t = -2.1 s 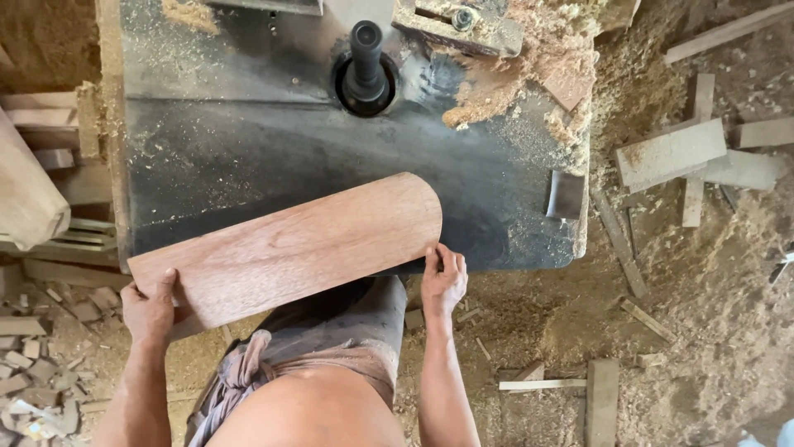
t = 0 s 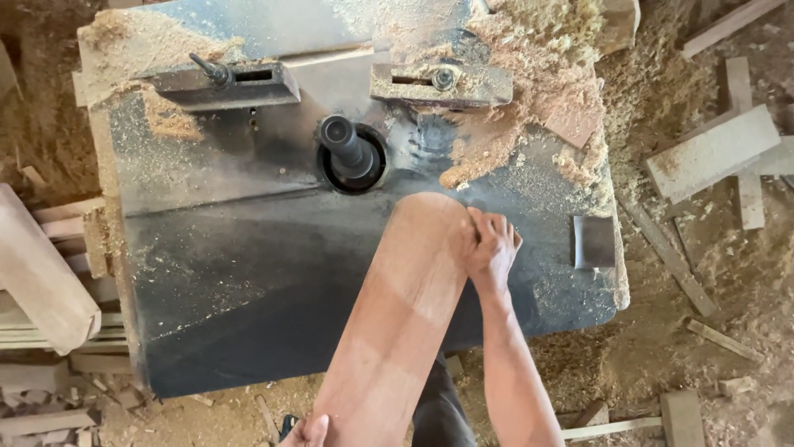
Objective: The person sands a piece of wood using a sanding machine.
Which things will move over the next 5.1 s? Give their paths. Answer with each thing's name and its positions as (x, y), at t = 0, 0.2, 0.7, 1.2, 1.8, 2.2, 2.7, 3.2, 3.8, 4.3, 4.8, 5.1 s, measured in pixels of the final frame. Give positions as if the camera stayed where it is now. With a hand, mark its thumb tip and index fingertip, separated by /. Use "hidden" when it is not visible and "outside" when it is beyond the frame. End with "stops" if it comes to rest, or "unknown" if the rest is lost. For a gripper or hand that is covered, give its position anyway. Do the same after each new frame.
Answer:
reddish wooden plank with rounded end: (391, 333) (389, 332) (387, 347) (393, 346) (399, 337) (405, 325) (372, 325) (359, 318) stops
left hand: (323, 417)/(325, 425) (320, 417)/(317, 429) (322, 415)/(316, 431) (320, 416)/(303, 423) (331, 412)/(327, 433) (335, 399)/(329, 428) (301, 396)/(295, 423) (286, 389)/(277, 417) stops
right hand: (466, 221)/(469, 211) (473, 198)/(475, 208) (460, 207)/(465, 206) (477, 223)/(481, 211) (461, 274)/(478, 263) (443, 271)/(477, 261) (413, 259)/(454, 248) (399, 252)/(440, 242) (398, 249)/(436, 241) (394, 251)/(435, 242) stops

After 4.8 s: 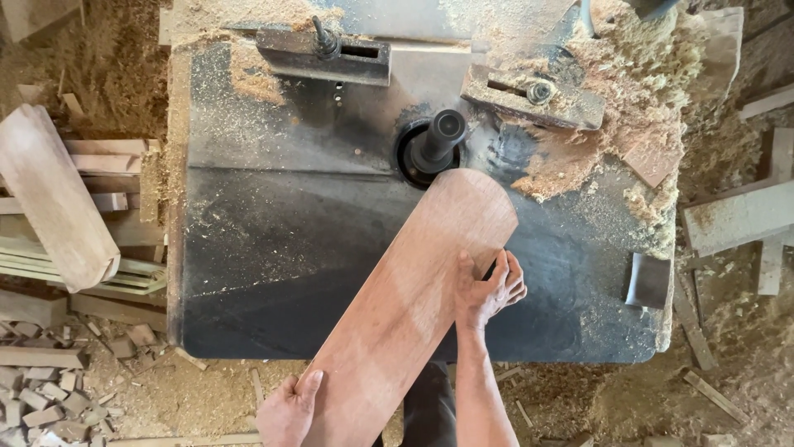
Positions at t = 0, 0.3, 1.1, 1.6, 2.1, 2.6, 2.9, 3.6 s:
left hand: (316, 372)/(303, 399) (317, 371)/(304, 400) (316, 374)/(306, 397) (319, 376)/(299, 387) (321, 376)/(302, 389) (322, 380)/(309, 399) (324, 382)/(308, 398) (327, 389)/(315, 427)

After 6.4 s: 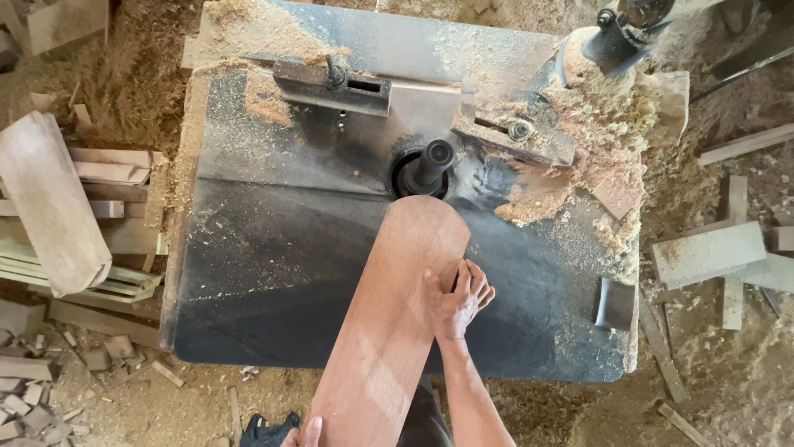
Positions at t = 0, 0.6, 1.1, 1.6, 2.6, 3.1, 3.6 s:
reddish wooden plank with rounded end: (386, 344) (385, 347) (401, 341) (398, 331) (397, 332) (397, 335) (397, 339)
right hand: (428, 271)/(459, 263) (422, 272)/(452, 261) (455, 281)/(487, 276) (447, 269)/(485, 268) (445, 267)/(484, 264) stops

